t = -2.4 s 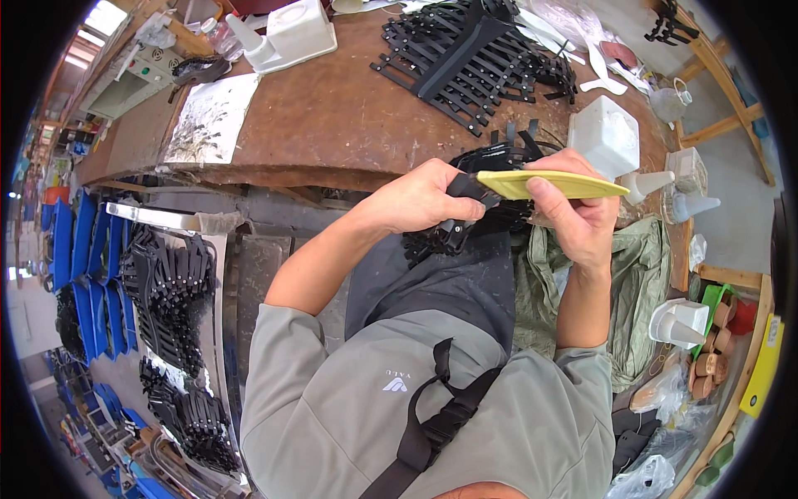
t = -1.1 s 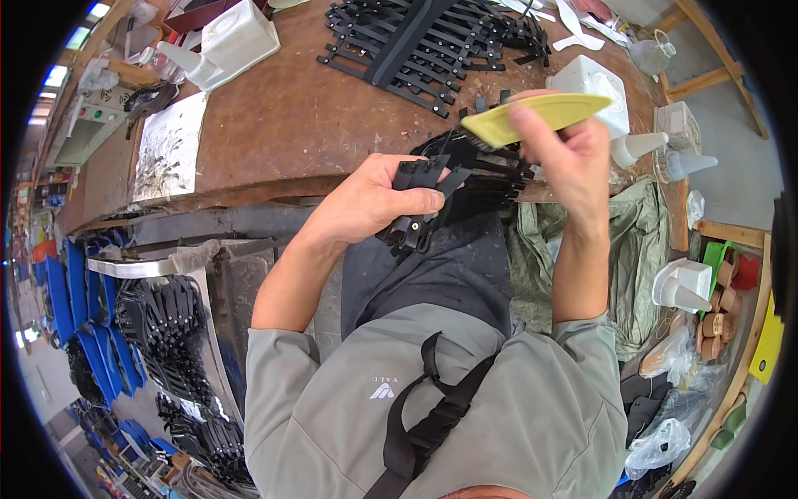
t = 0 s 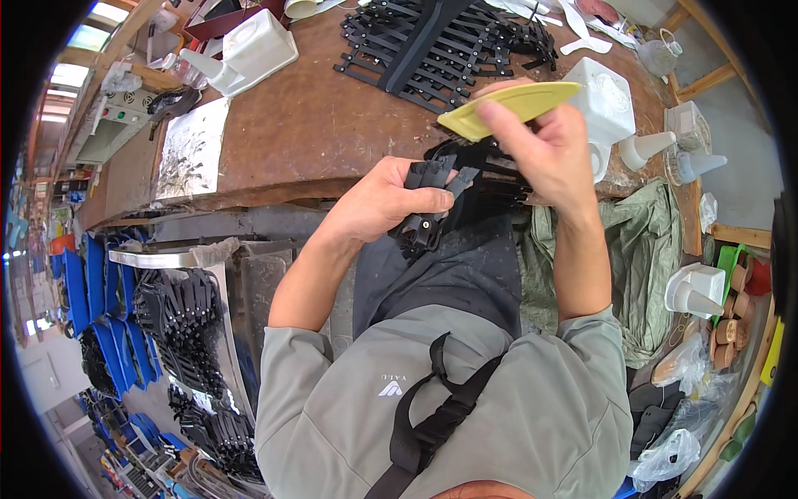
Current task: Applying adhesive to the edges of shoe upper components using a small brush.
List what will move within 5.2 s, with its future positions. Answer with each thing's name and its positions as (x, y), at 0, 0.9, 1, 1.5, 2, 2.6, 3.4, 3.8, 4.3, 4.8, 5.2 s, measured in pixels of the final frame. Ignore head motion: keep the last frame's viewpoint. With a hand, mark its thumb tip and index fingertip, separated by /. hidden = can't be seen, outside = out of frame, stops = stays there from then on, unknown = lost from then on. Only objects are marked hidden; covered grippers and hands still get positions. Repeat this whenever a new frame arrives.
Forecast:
yellow glue brush: (506, 109) (535, 153) (539, 136) (534, 149) (575, 136) (608, 150) (617, 161) stops
stack of black strappy shoe uppers: (464, 187) (465, 194) (466, 193) (449, 192) (465, 193) (460, 187) (447, 200) (451, 199) stops
left hand: (450, 200)/(453, 192) (438, 202)/(446, 188) (436, 203)/(441, 190) (409, 194)/(412, 176) (389, 199)/(392, 176) (325, 198)/(333, 186) (340, 190)/(354, 182) (377, 211)/(344, 149) (390, 192)/(399, 195) (401, 200)/(416, 194) (409, 191)/(422, 190)
right hand: (486, 109)/(481, 101) (530, 142)/(517, 134) (526, 132)/(520, 124) (529, 142)/(521, 128) (568, 127)/(563, 116) (610, 147)/(633, 144) (384, 179)/(380, 167) (373, 175)/(378, 173) (388, 183)/(388, 170) (392, 183)/(389, 177) (405, 173)/(405, 170)

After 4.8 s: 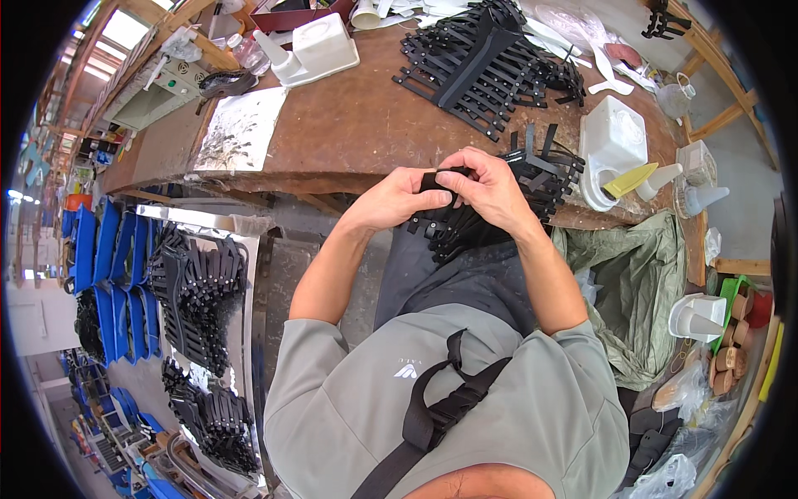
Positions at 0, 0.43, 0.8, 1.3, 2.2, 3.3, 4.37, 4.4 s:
yellow glue brush: (628, 181) (628, 181) (628, 181) (628, 181) (639, 199) (641, 206) (531, 147) (527, 153)
stack of black strappy shoe uppers: (491, 203) (495, 202) (494, 200) (509, 203) (509, 188) (508, 191) (489, 194) (489, 194)
left hand: (448, 195)/(461, 193) (456, 189)/(466, 191) (458, 194)/(465, 196) (475, 204)/(482, 202) (465, 193)/(471, 185) (476, 190)/(481, 183) stops
right hand: (443, 179)/(440, 175) (455, 172)/(454, 171) (449, 176)/(443, 171) (470, 176)/(466, 171) (632, 201)/(635, 190) (639, 202)/(638, 195) (513, 156)/(510, 149) (516, 156)/(511, 150)

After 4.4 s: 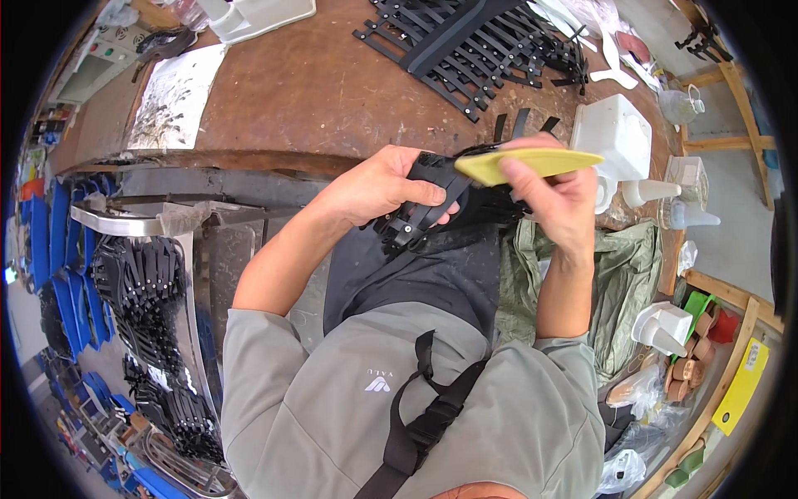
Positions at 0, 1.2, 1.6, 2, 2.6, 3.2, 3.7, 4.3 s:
yellow glue brush: (525, 163) (540, 143) (646, 200) (633, 198) stops
stack of black strappy shoe uppers: (464, 200) (476, 197) (472, 191) (475, 193) (404, 149) (407, 146) (400, 140) (399, 146)
left hand: (449, 196)/(459, 184) (448, 196)/(458, 185) (386, 175)/(390, 166) (387, 176)/(393, 164) (322, 30)/(305, 2) (475, 145)/(472, 135) (442, 115)/(448, 96) (426, 114)/(430, 94)
right hand: (509, 165)/(503, 153) (519, 139)/(521, 124) (636, 193)/(634, 191) (614, 202)/(627, 202) (485, 152)/(505, 140) (497, 159)/(491, 149) (492, 118)/(503, 118) (526, 133)/(527, 108)

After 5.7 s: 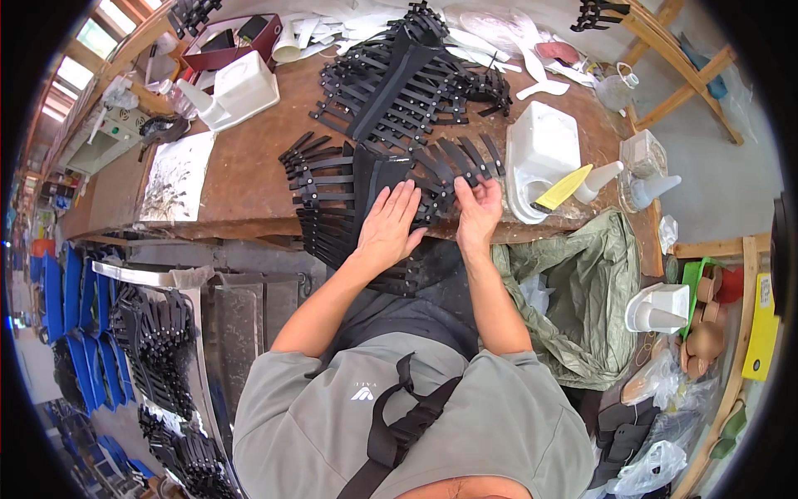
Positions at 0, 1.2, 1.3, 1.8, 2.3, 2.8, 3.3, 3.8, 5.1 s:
stack of black strappy shoe uppers: (368, 206) (379, 198) (380, 195) (384, 205) (389, 209) (387, 209) (389, 213) (390, 215) (408, 215)
left hand: (425, 233)/(416, 191) (443, 171)/(447, 167) (441, 169)/(444, 168) (461, 190)/(464, 178) (474, 223)/(482, 204) (466, 218)/(457, 230) (476, 221)/(478, 221) (479, 225)/(483, 223) (476, 232)/(477, 232)
right hand: (459, 181)/(472, 176) (456, 206)/(484, 189) (472, 212)/(507, 186) (479, 204)/(512, 174) (454, 196)/(449, 185) (458, 193)/(454, 179) (481, 203)/(478, 195) (480, 200)/(475, 200) (560, 194)/(560, 185)

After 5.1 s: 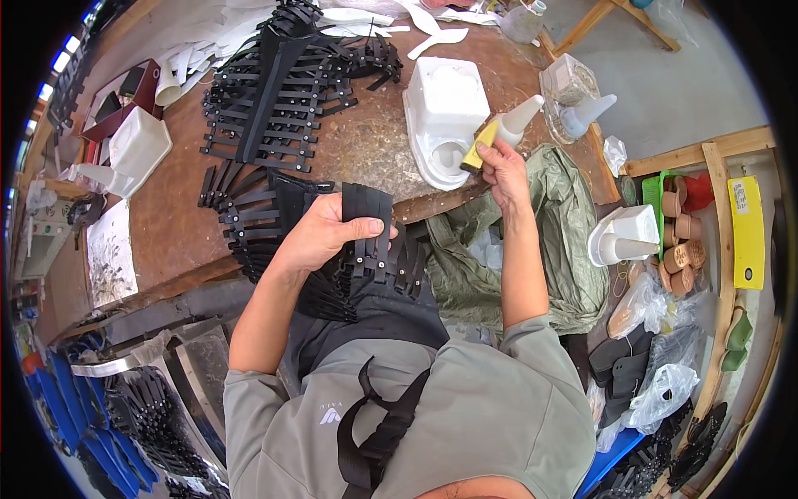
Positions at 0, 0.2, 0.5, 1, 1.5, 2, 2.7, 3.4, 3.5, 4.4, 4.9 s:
yellow glue brush: (481, 145) (493, 154) (499, 186) (421, 170) (429, 169) (455, 150) (462, 135) (467, 146) stops
stack of black strappy shoe uppers: (305, 231) (297, 234) (294, 234) (290, 231) (289, 227) (288, 228) (291, 229) (289, 232) (292, 236) (296, 243) (292, 246)
left hand: (383, 224)/(386, 223) (377, 222)/(381, 215) (387, 216)/(391, 210) (387, 221)/(392, 209) (385, 217)/(390, 209) (379, 215)/(384, 209) (385, 219)/(387, 213) (349, 217)/(357, 213) (352, 214)/(360, 211) (394, 215)/(387, 197) (386, 221)/(363, 177)
right hand: (480, 146)/(479, 136) (488, 151)/(490, 145) (493, 187)/(493, 176) (410, 177)/(405, 160) (420, 171)/(415, 161) (436, 163)/(432, 156) (447, 144)/(446, 131) (481, 138)/(505, 125) (460, 193)/(467, 179) (394, 227)/(388, 213) (392, 229)/(386, 210)

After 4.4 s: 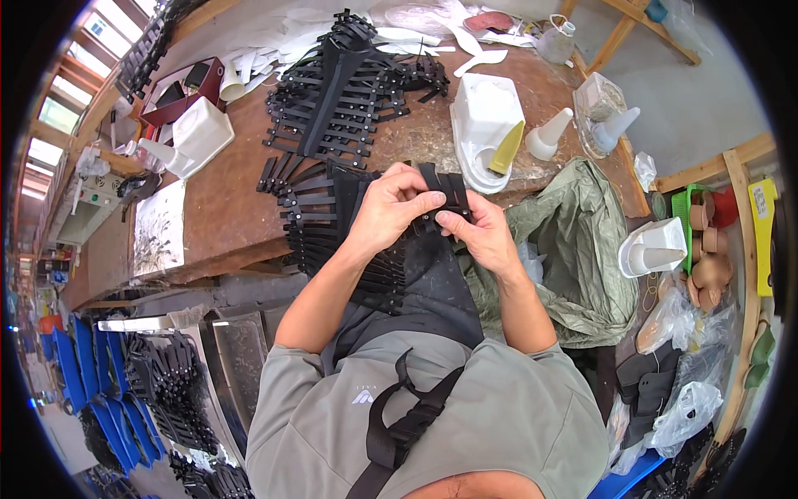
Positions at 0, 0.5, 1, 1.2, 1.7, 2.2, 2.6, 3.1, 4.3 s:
left hand: (443, 204)/(437, 190) (435, 208)/(417, 173) (441, 197)/(447, 176) (444, 202)/(453, 191) (448, 230)/(451, 238) (445, 237)/(450, 237) (432, 234)/(440, 213) (431, 213)/(412, 230) (439, 219)/(441, 228)
right hand: (442, 216)/(437, 205) (440, 217)/(435, 202) (430, 229)/(426, 210) (438, 230)/(433, 219) (446, 212)/(444, 208) (435, 221)/(437, 213) (428, 213)/(428, 205) (433, 201)/(428, 184) (449, 202)/(446, 198)

